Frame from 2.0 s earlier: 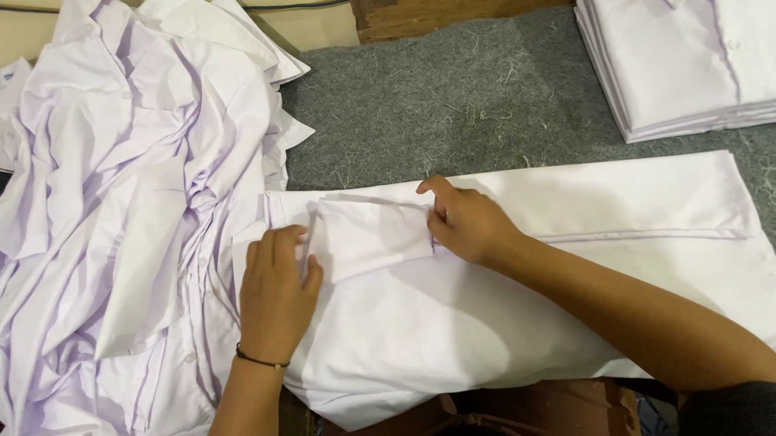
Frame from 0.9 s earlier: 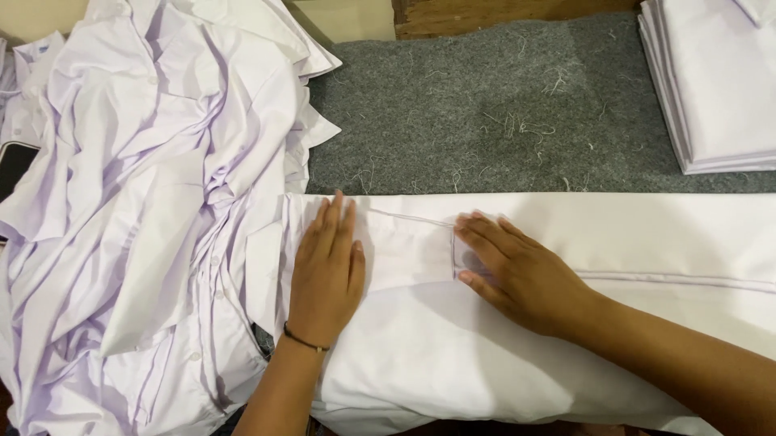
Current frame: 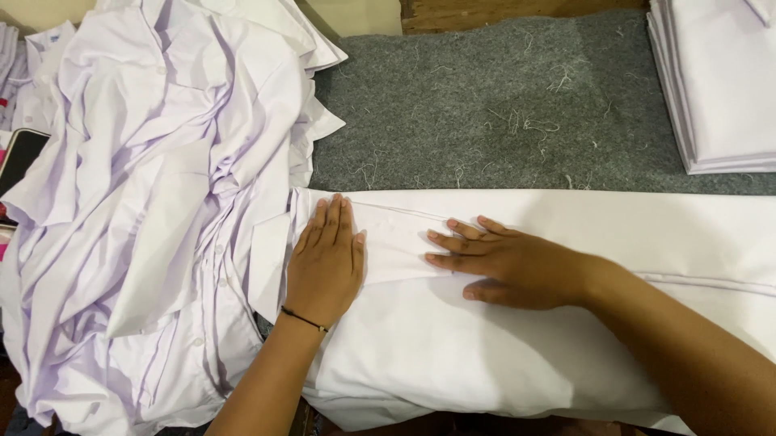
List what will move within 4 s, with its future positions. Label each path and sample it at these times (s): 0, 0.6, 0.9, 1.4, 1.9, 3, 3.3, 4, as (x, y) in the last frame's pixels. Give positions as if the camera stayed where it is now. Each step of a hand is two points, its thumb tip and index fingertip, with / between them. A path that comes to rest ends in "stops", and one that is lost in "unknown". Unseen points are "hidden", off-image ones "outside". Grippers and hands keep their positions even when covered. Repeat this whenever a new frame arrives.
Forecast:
white short-sleeved uniform shirt: (546, 309) (542, 302) (544, 301) (537, 300) (540, 299) (555, 280) (553, 282) (545, 269)
left hand: (361, 234)/(346, 202) (455, 248)/(427, 206) (443, 252)/(433, 197) (315, 197)/(320, 190) (308, 185)/(311, 185) (310, 247)/(342, 239) (300, 308)/(330, 283) (287, 321)/(319, 312)
right hand: (463, 290)/(429, 259) (466, 239)/(443, 231) (487, 229)/(466, 223) (701, 213)/(695, 192) outside (766, 333)/(748, 307) outside outside

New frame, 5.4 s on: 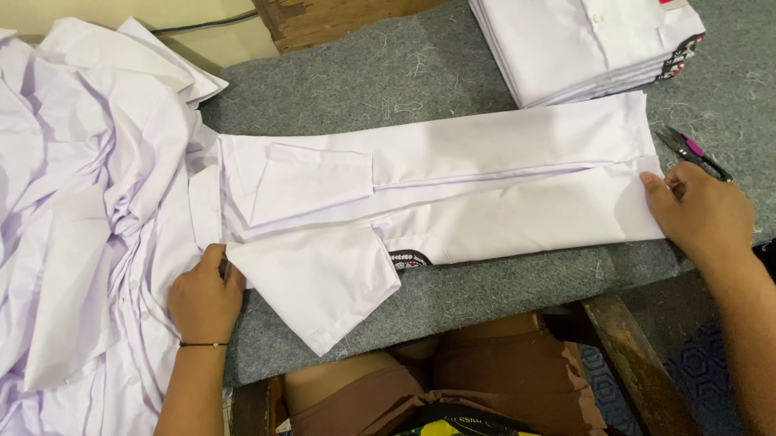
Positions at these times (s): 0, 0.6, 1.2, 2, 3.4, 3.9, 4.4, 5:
left hand: (234, 263)/(227, 256) (219, 267)/(212, 242) (364, 261)/(355, 218) stops
right hand: (649, 177)/(671, 198) (632, 193)/(649, 173) (437, 258)/(445, 204) (411, 264)/(414, 215) (666, 204)/(687, 181) (619, 174)/(604, 170) (616, 172)/(610, 182) (711, 153)/(720, 168)

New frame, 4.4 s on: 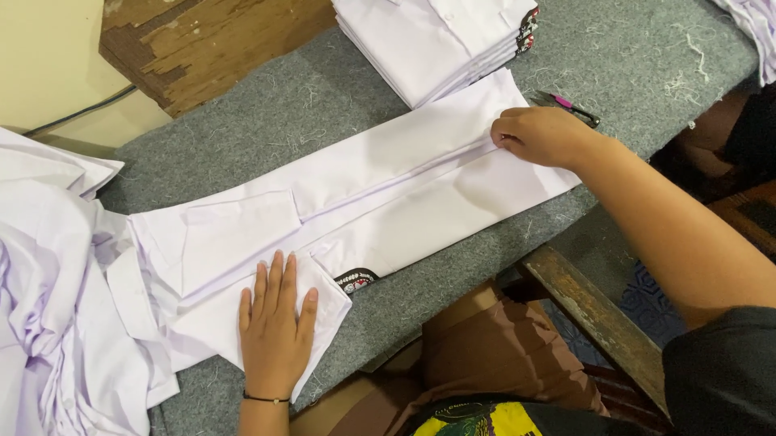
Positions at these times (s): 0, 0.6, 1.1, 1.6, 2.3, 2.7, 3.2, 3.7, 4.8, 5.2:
left hand: (312, 295)/(291, 257) (312, 294)/(291, 258) (312, 295)/(292, 257) (311, 296)/(292, 258) (311, 294)/(291, 257) (312, 293)/(293, 255) (312, 286)/(294, 252) (480, 181)/(455, 142) (457, 177)/(458, 158) (456, 181)/(457, 158)
right hand: (508, 140)/(507, 150) (571, 102)/(583, 113) (512, 141)/(502, 139) (506, 139)/(511, 141) (567, 127)/(573, 104) (467, 185)/(465, 139) (528, 137)/(540, 98) (452, 193)/(443, 156) (521, 114)/(530, 117) (519, 115)/(531, 102)

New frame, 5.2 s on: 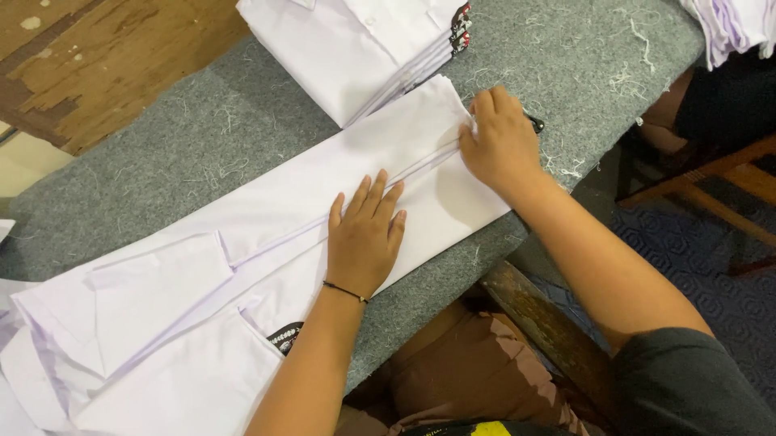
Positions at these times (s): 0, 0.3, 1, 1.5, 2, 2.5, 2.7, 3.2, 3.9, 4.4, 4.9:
white short-sleeved uniform shirt: (289, 248) (287, 250) (289, 257) (293, 255) (266, 284) (251, 293) (234, 311) (239, 302) (248, 295) stops
left hand: (401, 214)/(401, 186) (402, 215)/(397, 186) (400, 217)/(399, 186) (392, 230)/(397, 193) outside/(181, 397) outside/(140, 406) outside/(135, 408) outside/(127, 411) outside/(130, 412) outside/(136, 411) outside/(116, 425)
right hand: (466, 130)/(477, 116) (383, 175)/(381, 133) (398, 157)/(400, 104) (452, 163)/(462, 114) (330, 336)/(301, 329) outside/(198, 412) outside outside outside outside (269, 380)/(246, 385)

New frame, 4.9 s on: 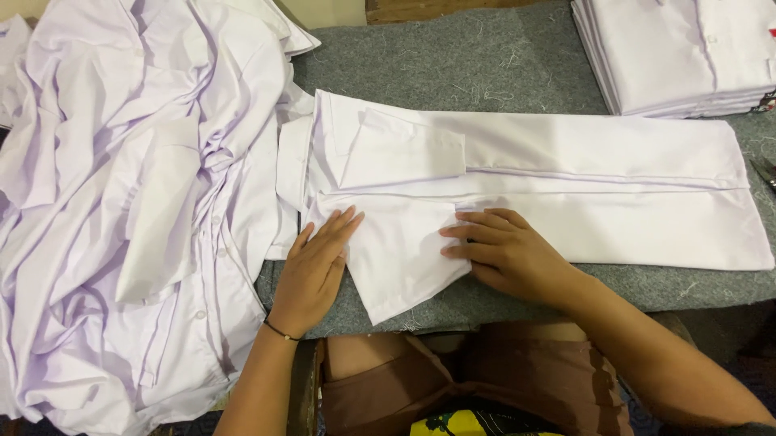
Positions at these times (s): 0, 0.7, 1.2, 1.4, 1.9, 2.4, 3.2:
white short-sleeved uniform shirt: (514, 189) (515, 184) (528, 180) (522, 179) (514, 174) (520, 180) (517, 180)
left hand: (341, 250)/(362, 217) (352, 246)/(352, 219) (390, 211)/(368, 170) (389, 218)/(371, 175) (387, 217)/(341, 172) (386, 218)/(347, 173) (386, 218)/(351, 172)
right hand: (465, 263)/(450, 255) (469, 136)/(479, 140) (375, 195)/(351, 167) (389, 156)/(364, 129) (371, 169)/(367, 175) (423, 97)/(419, 71) (426, 103)/(430, 71)

